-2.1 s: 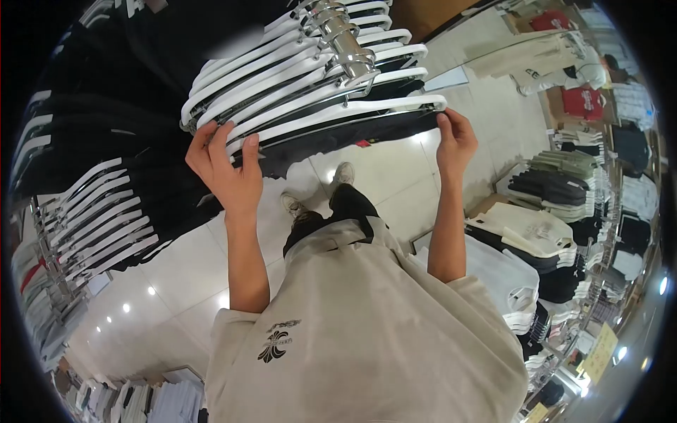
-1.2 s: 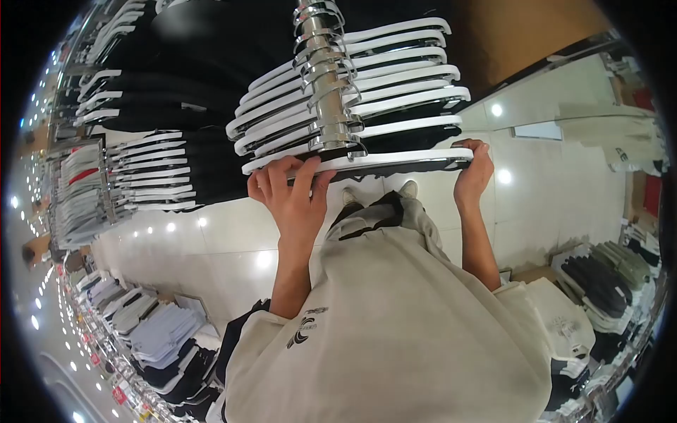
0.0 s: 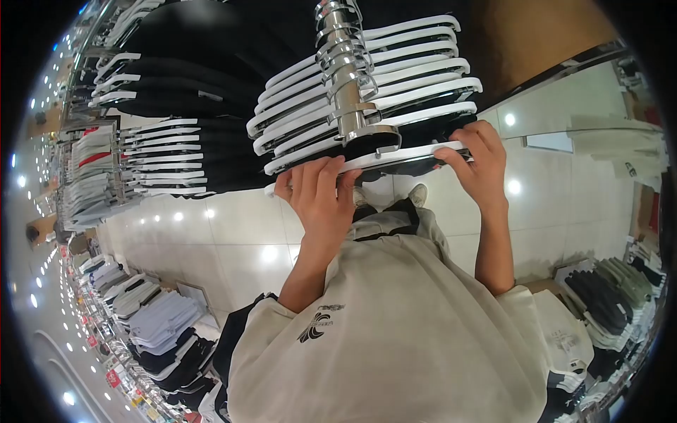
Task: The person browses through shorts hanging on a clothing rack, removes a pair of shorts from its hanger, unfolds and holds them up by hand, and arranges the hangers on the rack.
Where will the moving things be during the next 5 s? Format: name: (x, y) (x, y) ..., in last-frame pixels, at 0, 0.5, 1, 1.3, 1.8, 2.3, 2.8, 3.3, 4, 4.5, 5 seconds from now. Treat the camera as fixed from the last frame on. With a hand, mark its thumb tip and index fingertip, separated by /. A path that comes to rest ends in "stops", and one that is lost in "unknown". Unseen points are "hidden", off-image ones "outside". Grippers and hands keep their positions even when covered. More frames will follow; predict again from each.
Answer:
dark grey shorts on white hanger: (370, 162) (361, 160) (375, 158) (379, 177) (400, 185) (402, 191) (396, 181) (399, 166) stops
black shorts on white hanger: (383, 124) (383, 124) (379, 141) (380, 165) (392, 173) (394, 176) (391, 171) (401, 163) stops
black shorts on white hanger: (383, 104) (383, 104) (383, 104) (383, 104) (389, 105) (398, 154) (400, 152) stops
dark shorts on white hanger: (381, 91) (381, 91) (381, 91) (381, 91) (381, 91) (381, 91) (381, 91) (390, 100) (401, 134) stops
grey-green shorts on white hanger: (379, 79) (379, 79) (379, 79) (379, 79) (379, 79) (379, 79) (379, 79) (379, 79) (389, 85) (398, 110) (396, 115)
left hand: (354, 168)/(343, 159) (337, 166)/(327, 154) (365, 167)/(333, 137) (366, 179)/(334, 147) (340, 150)/(341, 145) (335, 143)/(342, 128) (362, 112)/(358, 114) (363, 113)/(351, 96) (357, 106)/(345, 96) (360, 104)/(336, 87) (358, 110)/(333, 92)
right hand: (435, 155)/(457, 140) (426, 150)/(440, 136) (473, 144)/(471, 137) (476, 181)/(459, 171) (444, 132)/(472, 102) (462, 184)/(466, 171) (506, 184)/(440, 161) (461, 127)/(472, 103) (453, 128)/(473, 95) (491, 117)/(471, 131) (466, 108)/(451, 110)

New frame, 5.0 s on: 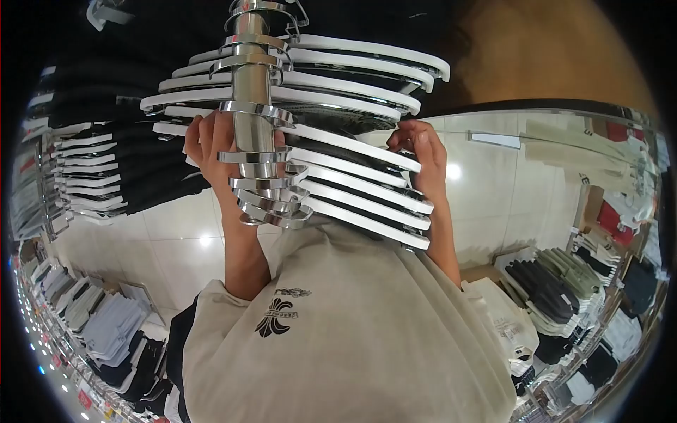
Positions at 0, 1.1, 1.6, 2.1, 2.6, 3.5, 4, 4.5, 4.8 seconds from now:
grey-green shorts on white hanger: (330, 139) (331, 119) (334, 137) stops
grey-green shorts on white hanger: (319, 97) (319, 97) (319, 97) (324, 76) (329, 120) (327, 120) stops
olive shorts on white hanger: (319, 81) (319, 81) (319, 81) (319, 81) (319, 81) (328, 93) (330, 102) stops
black shorts on white clip hanger: (319, 59) (319, 59) (319, 59) (319, 59) (319, 59) (319, 59) (331, 55) (333, 76) (332, 80)
left hand: (282, 134)/(251, 113) (285, 150)/(280, 127) (282, 153)/(287, 148) (282, 151)/(274, 133) (287, 157)/(252, 114) (294, 148)/(251, 101) (285, 152)/(243, 107) (286, 152)/(243, 108) (288, 154)/(249, 112)
right hand: (418, 130)/(398, 129) (425, 126)/(414, 115) (437, 121)/(418, 107) (416, 98)/(408, 68) (415, 118)/(413, 104) (425, 109)/(411, 91) (419, 116)/(423, 85) (427, 110)/(425, 105) (424, 106)/(427, 90)

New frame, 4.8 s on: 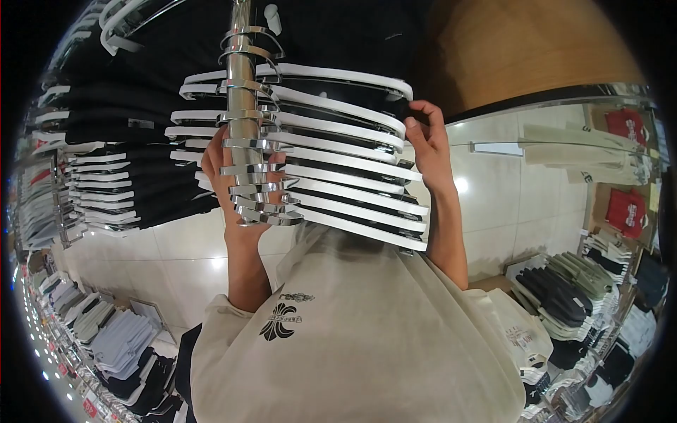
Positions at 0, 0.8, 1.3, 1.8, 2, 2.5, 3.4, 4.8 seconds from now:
dark grey shorts on white hanger: (323, 219) (323, 219) (321, 215) (322, 211) (321, 213) (324, 211) (317, 209) (309, 209)
black shorts on white hanger: (323, 203) (323, 203) (321, 199) (322, 196) (321, 197) (324, 195) (316, 194) (311, 195)
grey-green shorts on white hanger: (323, 158) (323, 156) (322, 153) (323, 150) (321, 151) (323, 149) (315, 146) (318, 147)
grey-green shorts on white hanger: (320, 144) (321, 143) (321, 139) (321, 136) (319, 138) (321, 135) (313, 133) (316, 131)
olive shorts on white hanger: (317, 125) (318, 122) (318, 120) (316, 120) (317, 120) (316, 118) (302, 110) (325, 117)
black shorts on white clip hanger: (317, 103) (318, 101) (311, 86) stops
black shorts with red tag on white hanger: (315, 75) (316, 70) (317, 77) (311, 62) (309, 53) (309, 47) (297, 67) (287, 59)
left hand: (284, 172)/(248, 135) (286, 165)/(255, 126) (277, 162)/(251, 127) (282, 170)/(265, 136) (281, 172)/(265, 138) (279, 171)/(277, 152) (290, 161)/(262, 130) (278, 161)/(279, 140)
right hand: (407, 120)/(410, 104) (407, 119)/(407, 96) (404, 112)/(410, 78) (398, 68)/(392, 63) (404, 44)/(400, 43) (409, 31)/(402, 28) (428, 85)/(384, 75) (401, 167)/(391, 164)

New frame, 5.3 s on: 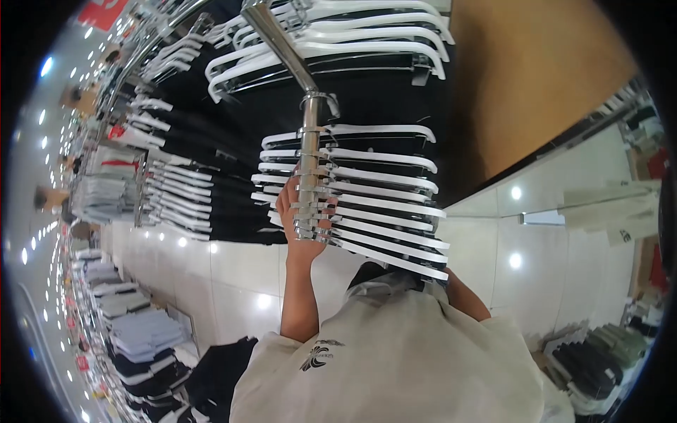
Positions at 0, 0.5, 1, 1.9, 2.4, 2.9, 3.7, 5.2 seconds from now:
dark grey shorts on white hanger: (349, 247) (351, 247) (353, 246) (298, 238) (304, 232) (300, 235) (302, 235) (285, 244)
black shorts on white hanger: (351, 236) (352, 235) (352, 234) (300, 229) (306, 220) (302, 226) (306, 225) (287, 233)
black shorts on white hanger: (353, 223) (353, 223) (353, 222) (303, 218) (308, 209) (304, 216) (309, 215) (290, 221)
dark shorts on white hanger: (353, 213) (352, 210) (353, 209) (307, 207) (311, 198) (307, 205) (313, 202) (293, 209)
grey-green shorts on white hanger: (353, 199) (351, 197) (352, 196) (303, 195) (304, 187) (301, 196) (310, 191) (295, 197)
grey-green shorts on white hanger: (352, 187) (349, 185) (351, 183) (311, 184) (312, 177) (309, 185) (318, 178) (301, 183)
olive shorts on white hanger: (352, 172) (348, 171) (349, 170) (316, 171) (316, 167) (314, 175) (322, 166) (305, 170)
black shorts on white clip hanger: (352, 155) (352, 155) (352, 155) (299, 158) (304, 159) (306, 166) (317, 151) (308, 156)
black shorts with red tag on white hanger: (347, 135) (347, 135) (347, 135) (347, 135) (347, 135) (348, 134) (390, 129) (340, 120)
left hand: (329, 213)/(309, 180) (322, 207)/(296, 185) (329, 210)/(318, 187) (291, 190)/(276, 162) (292, 199)/(280, 171) (291, 198)/(277, 172) (289, 187)/(281, 160) (237, 122)/(241, 115)
right hand: (446, 245)/(442, 246) (454, 250)/(451, 253) (456, 257)/(455, 259) (502, 205)/(508, 188) (278, 150)/(274, 132) (280, 139)/(278, 132) (379, 134)/(383, 122) (341, 130)/(353, 133)

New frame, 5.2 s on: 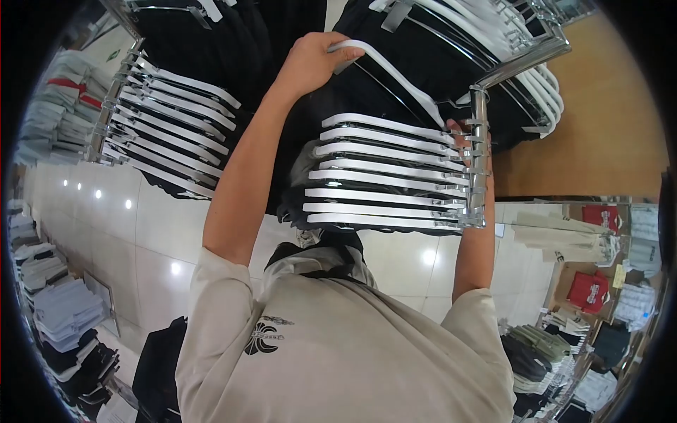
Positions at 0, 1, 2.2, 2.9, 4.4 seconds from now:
dark grey shorts on white hanger: (413, 223) (413, 223) (439, 235) (446, 191) hidden
black shorts on white hanger: (413, 210) (413, 210) (442, 223) hidden hidden
black shorts on white hanger: (413, 198) (413, 198) (444, 210) hidden hidden
dark shorts on white hanger: (413, 184) (413, 184) (457, 203) hidden hidden
grey-green shorts on white hanger: (413, 171) (413, 171) (458, 191) hidden hidden
grey-green shorts on white hanger: (410, 158) (410, 158) (454, 177) hidden hidden
olive shorts on white hanger: (410, 144) (410, 144) (454, 165) hidden hidden
black shorts on white clip hanger: (410, 130) (410, 130) (458, 155) hidden hidden
black shorts with red tag on white hanger: (407, 100) (406, 105) (478, 201) (458, 327) (440, 240)
left hand: (363, 53)/(350, 46) (360, 81)/(353, 75) (439, 242)/(438, 189) (442, 162)/(442, 122) (404, 282)/(414, 248)
right hand: (454, 123)/(454, 128) (468, 125)/(477, 124) (518, 225)/(514, 240) (497, 367)/(496, 376) (551, 261)/(557, 254)

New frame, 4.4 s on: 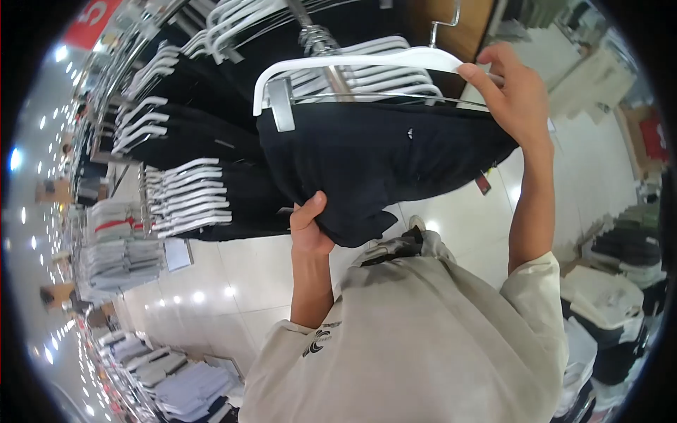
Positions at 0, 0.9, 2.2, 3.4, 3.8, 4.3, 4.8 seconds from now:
black shorts with red tag on white hanger: (386, 148) (310, 132) (334, 111) (339, 123) (334, 126) (333, 129) (309, 133)
left hand: (315, 191)/(329, 164) (243, 176)/(235, 160) (312, 90)/(313, 86) (314, 95)/(313, 91) (313, 112)/(311, 112) (302, 133)/(302, 121) (202, 140)/(217, 127)
right hand: (461, 68)/(485, 61) (347, 20)/(385, 19) (350, 37)/(380, 27) (358, 45)/(387, 34) (360, 47)/(390, 38) (359, 47)/(389, 38) (356, 46)/(385, 36)

